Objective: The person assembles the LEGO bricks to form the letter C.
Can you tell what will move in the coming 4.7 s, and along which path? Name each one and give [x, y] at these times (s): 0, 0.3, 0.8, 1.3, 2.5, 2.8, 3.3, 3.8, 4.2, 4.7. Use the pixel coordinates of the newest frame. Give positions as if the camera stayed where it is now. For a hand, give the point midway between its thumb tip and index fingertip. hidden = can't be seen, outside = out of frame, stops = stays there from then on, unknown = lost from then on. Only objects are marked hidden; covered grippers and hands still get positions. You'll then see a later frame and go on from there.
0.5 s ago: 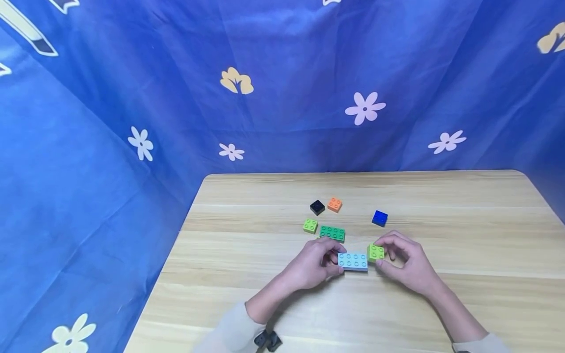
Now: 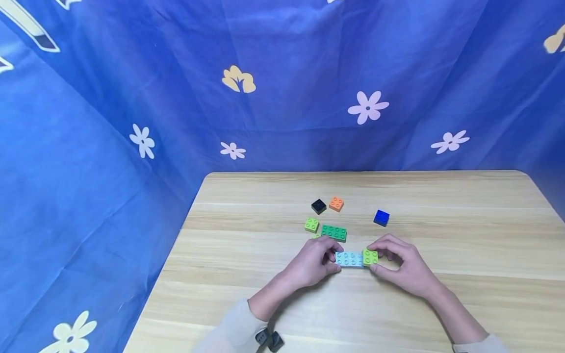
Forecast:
light blue long brick: [350, 259] [349, 260] [349, 259] [349, 259] [349, 259] [349, 259] [350, 260] [355, 248] [357, 243] [354, 248]
lime green square brick: [370, 257] [365, 258] [364, 257] [364, 256] [364, 257] [364, 257] [364, 257] [370, 246] [372, 243] [368, 247]
lime green square brick: [317, 240] [317, 240] [317, 240] hidden [333, 255] [334, 255] [334, 257] [341, 243] [344, 237] [341, 248]
lime green square brick: [312, 225] [312, 225] [312, 225] [312, 225] [312, 225] [312, 225] [312, 225] [311, 224] [313, 223] [337, 236]
left hand: [327, 263] [327, 262] [327, 262] [319, 250] [322, 255] [324, 258] [325, 259] [299, 223] [302, 224] [326, 238]
right hand: [355, 260] [350, 261] [348, 261] [345, 259] [345, 258] [345, 258] [344, 259] [352, 248] [355, 245] [352, 248]

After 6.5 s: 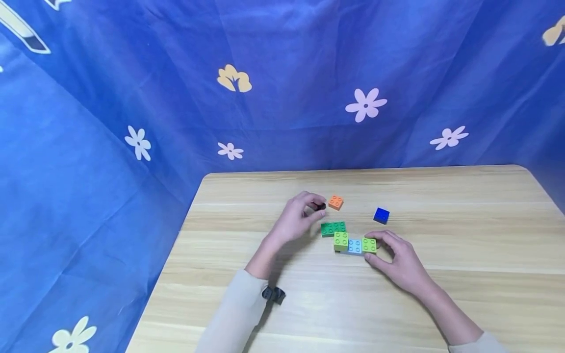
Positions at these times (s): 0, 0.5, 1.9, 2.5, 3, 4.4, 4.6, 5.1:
light blue long brick: [355, 247] [354, 246] [356, 246] [356, 246] [356, 247] [358, 241] [359, 232] [359, 228]
lime green square brick: [369, 246] [369, 245] [370, 245] [370, 245] [370, 245] [372, 239] [373, 229] [374, 225]
lime green square brick: [341, 248] [340, 248] [342, 249] [342, 250] [342, 249] [345, 243] [347, 233] [347, 229]
lime green square brick: [341, 239] [340, 239] [343, 247] [344, 247] [344, 246] [345, 240] [346, 230] [347, 226]
black square brick: [319, 205] [320, 205] [342, 236] [342, 236] [342, 235] [345, 230] [346, 221] [350, 222]
orange square brick: [335, 202] [335, 202] [335, 202] [335, 202] [335, 202] [345, 200] [343, 202] [346, 211]
left hand: [312, 209] [307, 205] [333, 237] [333, 239] [334, 239] [333, 197] [330, 198] [335, 207]
right hand: [351, 249] [351, 248] [352, 247] [352, 246] [352, 247] [355, 239] [355, 231] [357, 227]

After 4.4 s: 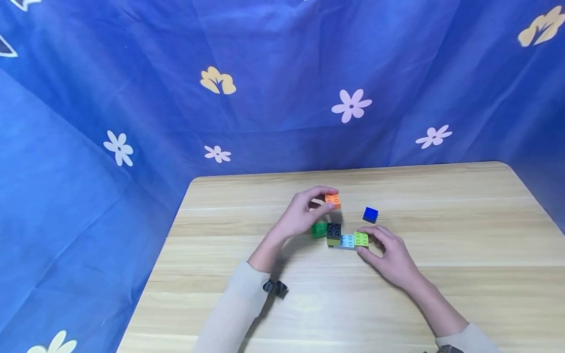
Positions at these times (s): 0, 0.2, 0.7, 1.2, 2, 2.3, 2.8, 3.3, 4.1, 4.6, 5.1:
light blue long brick: [347, 241] [348, 232] stops
lime green square brick: [361, 239] [362, 230] stops
lime green square brick: [334, 244] [335, 234] stops
lime green square brick: [334, 241] [334, 231] stops
orange square brick: [333, 201] [331, 203] [334, 212] stops
dark green long brick: [320, 229] [320, 229] [320, 229] [320, 229] [320, 229] [320, 229] [315, 217] [326, 195] [348, 209] stops
left hand: [321, 198] [318, 199] [324, 208] [327, 211] [325, 212] [313, 224] [303, 219] [310, 198] [330, 212] stops
right hand: [344, 240] [344, 232] [346, 228] [345, 228] [346, 228] [346, 228] [346, 228] [346, 228] [345, 228] [358, 219] [358, 216]

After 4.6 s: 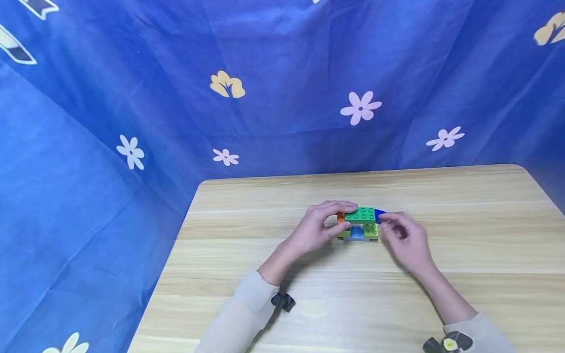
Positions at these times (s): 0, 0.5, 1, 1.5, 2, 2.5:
right hand: [368, 222] [367, 219] [370, 216] [361, 220] [358, 216] [356, 216]

